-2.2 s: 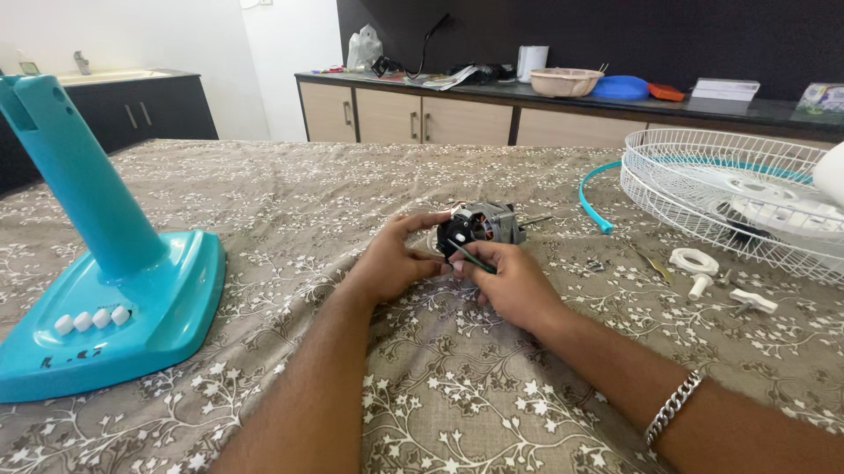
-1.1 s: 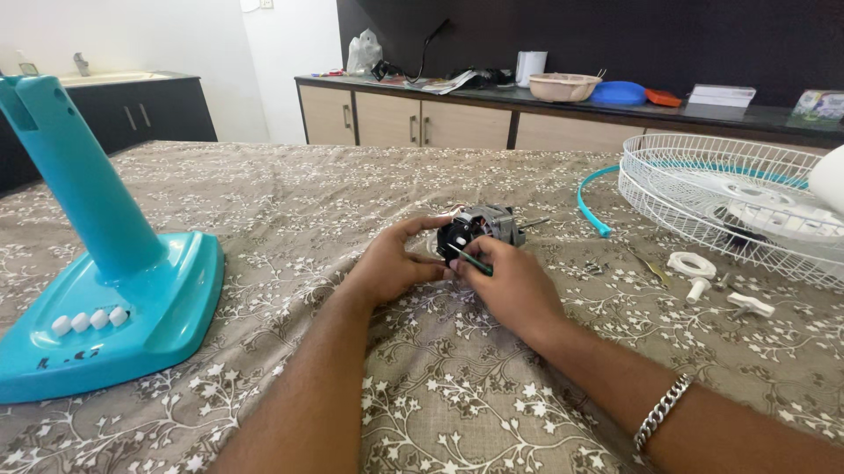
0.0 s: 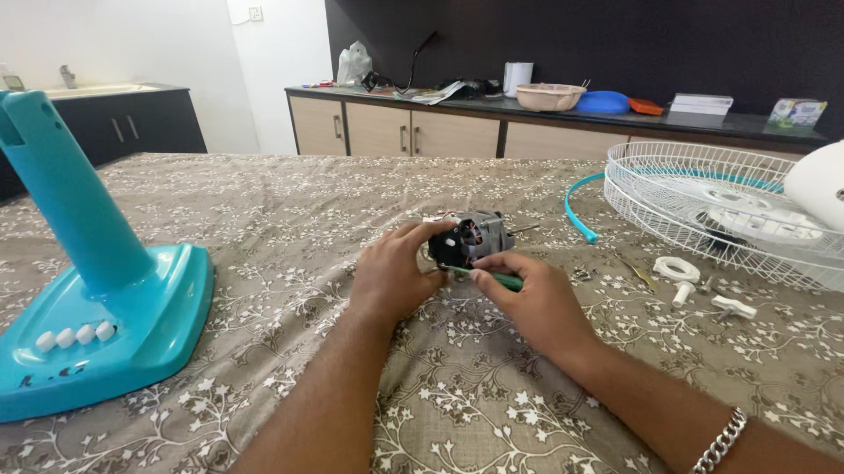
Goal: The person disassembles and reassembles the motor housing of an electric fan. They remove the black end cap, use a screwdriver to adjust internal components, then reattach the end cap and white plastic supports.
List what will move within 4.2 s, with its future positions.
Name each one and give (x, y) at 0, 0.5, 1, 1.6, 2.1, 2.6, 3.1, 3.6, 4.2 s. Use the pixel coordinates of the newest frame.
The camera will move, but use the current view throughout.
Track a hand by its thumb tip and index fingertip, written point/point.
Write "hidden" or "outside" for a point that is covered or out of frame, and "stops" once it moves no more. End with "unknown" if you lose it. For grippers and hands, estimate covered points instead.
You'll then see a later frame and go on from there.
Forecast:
green-handled screwdriver: (493, 276) (491, 279) (488, 283) (486, 286) (487, 286) (483, 286) (484, 284) (475, 278) (475, 285)
right hand: (476, 280)/(482, 268) (478, 288)/(486, 278) (471, 286)/(483, 287) (471, 288)/(490, 292) (473, 288)/(490, 294) (477, 295)/(497, 281) (475, 288)/(495, 277) (485, 279)/(505, 290) (476, 290)/(500, 288)

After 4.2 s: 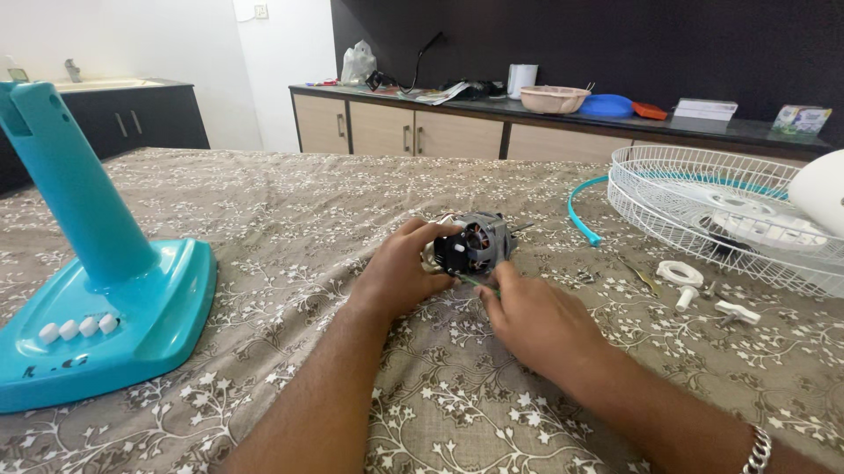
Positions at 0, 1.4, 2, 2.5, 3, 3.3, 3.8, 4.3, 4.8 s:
green-handled screwdriver: (480, 284) (474, 278) (469, 282) (467, 277) (468, 280) (480, 285) (465, 280) (460, 279) (488, 263)
right hand: (481, 289)/(505, 288) (486, 278)/(480, 294) (472, 286)/(486, 301) (472, 281)/(474, 291) (466, 281)/(472, 294) (473, 278)/(469, 293) (472, 279)/(481, 284) (462, 277)/(463, 297) (498, 271)/(488, 262)

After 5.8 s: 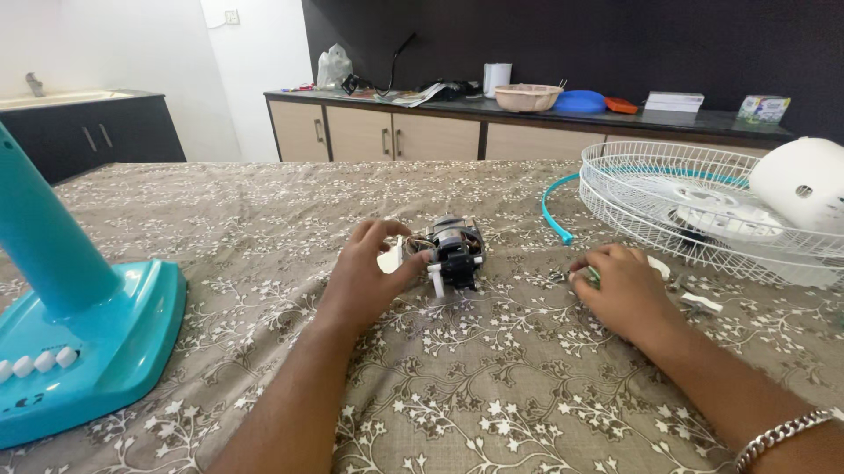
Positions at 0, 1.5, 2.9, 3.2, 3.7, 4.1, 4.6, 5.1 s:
green-handled screwdriver: (592, 274) hidden (557, 302) stops
left hand: (431, 258)/(408, 232) (470, 316)/(459, 231) (458, 322)/(446, 232) (456, 322)/(445, 230) (466, 319)/(443, 230) (472, 311)/(445, 231) (475, 312)/(437, 237) (455, 310)/(440, 268)
right hand: (575, 279)/(578, 269) (576, 278)/(565, 259) (564, 283)/(566, 279) (580, 243)/(587, 241) (535, 273)/(534, 265) (515, 253)/(512, 248) (476, 239)/(473, 232) (512, 236)/(509, 238)

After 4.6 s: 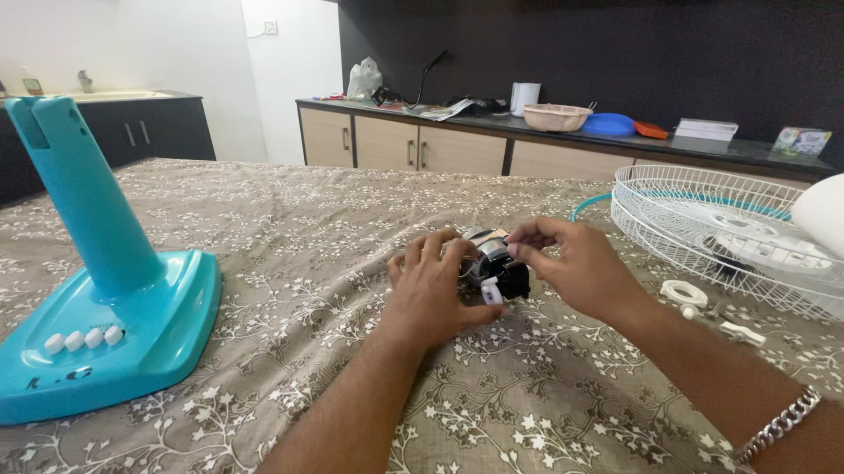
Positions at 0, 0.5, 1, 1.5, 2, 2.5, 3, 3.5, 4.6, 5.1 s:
left hand: (509, 325)/(475, 248) (490, 321)/(476, 279) (483, 315)/(472, 284) (490, 323)/(468, 278) (482, 321)/(468, 273) (485, 322)/(469, 263) (485, 325)/(470, 266) (485, 323)/(470, 268) stops
right hand: (515, 252)/(512, 245) (550, 252)/(545, 254) (534, 292)/(533, 280) (522, 270)/(521, 263) (516, 258)/(518, 275) (518, 267)/(519, 282) (520, 277)/(519, 274) (518, 264)/(520, 274) (524, 281)/(519, 270) (523, 267)/(521, 288)

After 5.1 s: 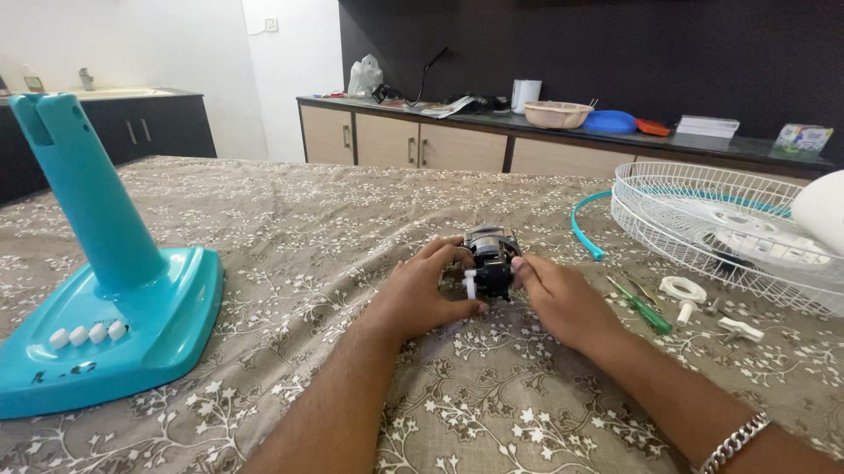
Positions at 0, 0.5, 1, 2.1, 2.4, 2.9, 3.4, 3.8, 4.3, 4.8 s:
white plastic oscillation knob pin: (684, 312) (684, 312) hidden (529, 271) (526, 271) (516, 270) (523, 272) stops
left hand: (481, 315)/(468, 264) (516, 305)/(482, 230) (519, 300)/(490, 240) (495, 316)/(507, 241) (495, 313)/(511, 254) stops
right hand: (522, 264)/(520, 285) (678, 289)/(654, 269) (675, 280)/(667, 278) (538, 277)/(530, 268) (534, 281)/(524, 269) (532, 263)/(529, 291) (536, 286)/(527, 253) (538, 281)/(528, 260) (542, 286)/(537, 250) (546, 285)/(539, 253)

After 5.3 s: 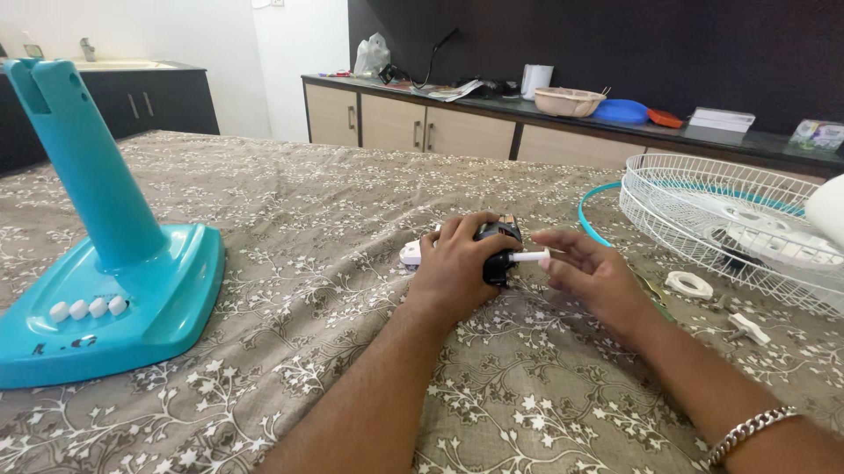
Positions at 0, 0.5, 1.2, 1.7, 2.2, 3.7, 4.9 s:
left hand: (501, 294)/(514, 246) (499, 294)/(516, 245) (494, 292)/(507, 240) (492, 299)/(481, 210) (491, 296)/(490, 218) stops

